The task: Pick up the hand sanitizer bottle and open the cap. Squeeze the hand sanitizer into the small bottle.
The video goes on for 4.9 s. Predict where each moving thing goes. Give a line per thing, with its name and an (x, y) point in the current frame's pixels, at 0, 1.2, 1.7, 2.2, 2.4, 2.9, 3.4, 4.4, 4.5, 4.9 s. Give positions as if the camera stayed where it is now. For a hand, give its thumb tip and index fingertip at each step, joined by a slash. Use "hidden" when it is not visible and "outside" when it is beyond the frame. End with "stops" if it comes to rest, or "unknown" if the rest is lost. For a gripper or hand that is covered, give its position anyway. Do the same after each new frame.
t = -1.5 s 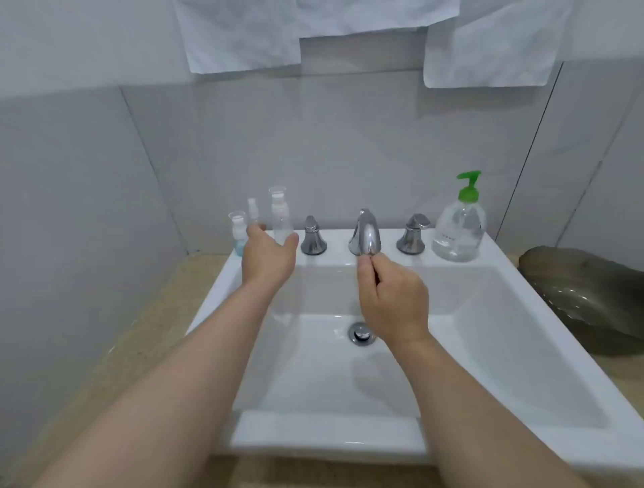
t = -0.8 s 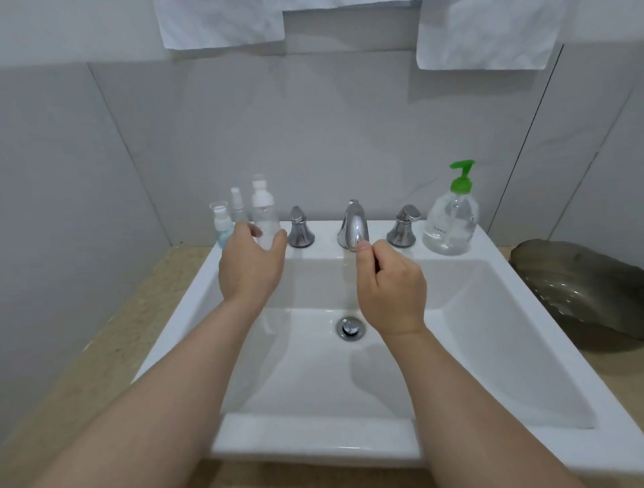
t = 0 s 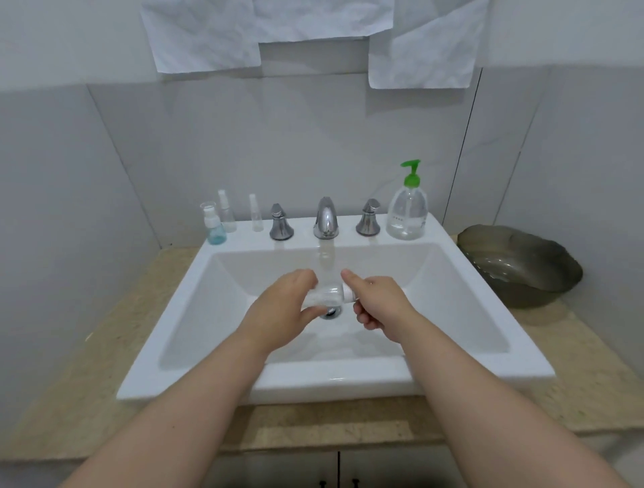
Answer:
small clear plastic bottle: (323, 296) (311, 297) (317, 294) (330, 259) (346, 246) (330, 252) (336, 252) (318, 254) (320, 254) (332, 262)
white pump cap: (349, 293) (341, 291) (355, 284) (389, 258) (419, 239) (459, 149) (461, 136) (410, 234) (407, 233) (419, 233)
hand sanitizer bottle with green pump: (408, 210) (408, 210) (408, 210) (408, 210) (408, 210) (408, 210) (404, 210) (372, 303) stops
left hand: (324, 306)/(311, 290) (319, 298)/(314, 297) (316, 290)/(310, 301) (324, 255)/(326, 272) (348, 244)/(347, 258) (324, 254)/(334, 266) (331, 247)/(335, 265) (317, 253)/(319, 265) (319, 252)/(321, 266) (330, 260)/(329, 276)
right hand: (344, 269)/(354, 295) (342, 282)/(343, 271) (356, 276)/(353, 270) (373, 262)/(382, 257) (406, 238)/(400, 248) (452, 137)/(418, 154) (449, 125)/(421, 144) (399, 225)/(381, 245) (396, 223)/(379, 244) (411, 232)/(399, 254)

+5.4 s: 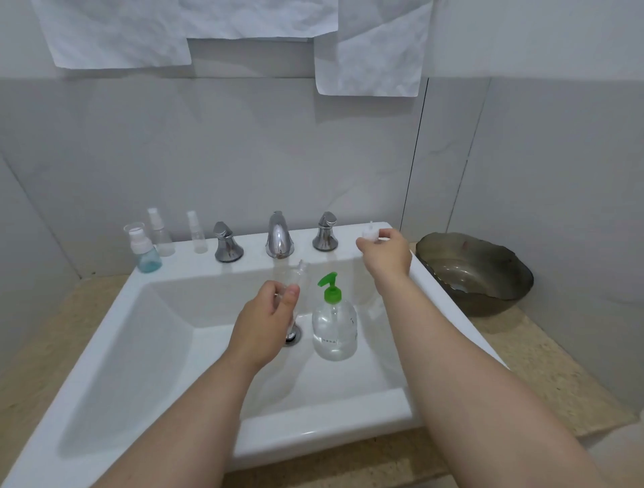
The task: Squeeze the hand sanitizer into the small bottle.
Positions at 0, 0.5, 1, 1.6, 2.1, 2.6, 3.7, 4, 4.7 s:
small clear plastic bottle: (290, 285) (293, 284) (292, 298) (266, 317) (266, 310) (263, 307) (246, 303) (248, 304) (252, 312)
white pump cap: (370, 234) (351, 232) stops
hand sanitizer bottle with green pump: (334, 326) (334, 326) (334, 326) (328, 324) (324, 327) (315, 327) (301, 353) stops
left hand: (291, 284)/(289, 301) (292, 282)/(290, 296) (293, 292)/(286, 298) (272, 326)/(262, 313) (269, 316)/(259, 303) (269, 309)/(259, 299) (218, 311)/(230, 305) (216, 301)/(234, 319) (228, 323)/(240, 326)
right hand: (361, 239)/(371, 234) (347, 237)/(355, 243) (354, 304)/(363, 274) (311, 334)/(330, 292) (309, 335)/(326, 300) (301, 337)/(311, 295) (279, 347)/(284, 276) (281, 348)/(284, 279) (281, 341)/(289, 291)

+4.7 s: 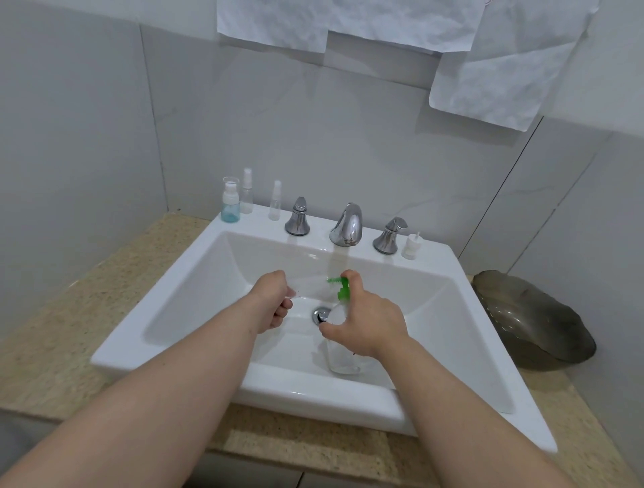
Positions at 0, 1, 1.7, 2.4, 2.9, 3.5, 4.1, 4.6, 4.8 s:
hand sanitizer bottle with green pump: (343, 334) (343, 335) (343, 334) (343, 335) (342, 334) (344, 336) (340, 337) (360, 341) (368, 344)
left hand: (283, 287)/(292, 294) (281, 286)/(294, 293) (281, 286)/(293, 293) (281, 288)/(294, 297) (282, 288)/(295, 296) (281, 287)/(294, 297) (285, 277)/(295, 290) (290, 276)/(300, 293) (293, 276)/(302, 293)
right hand: (327, 318)/(346, 277) (323, 317)/(347, 269) (322, 318)/(346, 265) (322, 315)/(347, 275) (322, 315)/(348, 270) (316, 317)/(344, 269) (351, 267)/(328, 305) (364, 262)/(346, 305) (364, 268)/(351, 312)

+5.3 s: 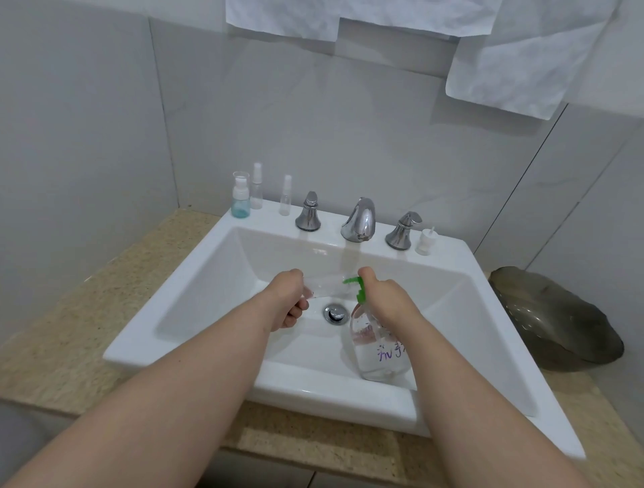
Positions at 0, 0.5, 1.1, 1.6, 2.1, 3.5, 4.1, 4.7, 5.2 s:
left hand: (296, 282)/(308, 294) (298, 285)/(310, 297) (299, 287)/(307, 295) (302, 286)/(309, 297) (301, 291)/(311, 300) (308, 291)/(311, 299) (305, 287)/(310, 300) (309, 293)/(310, 300) (309, 296)/(310, 300)
right hand: (371, 275)/(363, 299) (370, 271)/(368, 305) (370, 270)/(362, 297) (373, 273)/(369, 304) (371, 261)/(360, 315) (373, 269)/(365, 297) (368, 267)/(361, 303) (373, 273)/(364, 306) (372, 265)/(360, 304)

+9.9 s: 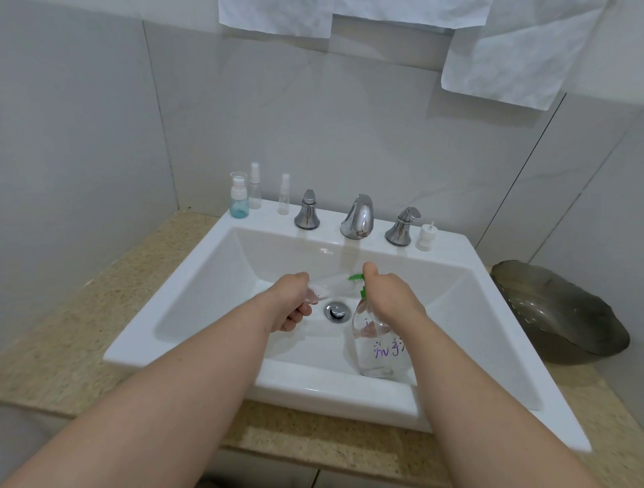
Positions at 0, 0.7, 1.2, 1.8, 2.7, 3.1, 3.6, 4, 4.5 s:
left hand: (307, 291)/(309, 298) (307, 287)/(310, 298) (306, 284)/(311, 298) (307, 278)/(315, 297) (307, 284)/(315, 297) stops
right hand: (375, 270)/(366, 301) (375, 270)/(366, 304) (378, 272)/(370, 301) (378, 270)/(369, 302) (378, 265)/(373, 301) (382, 272)/(378, 296) (382, 273)/(378, 294) (381, 272)/(376, 294) (378, 274)/(370, 294)

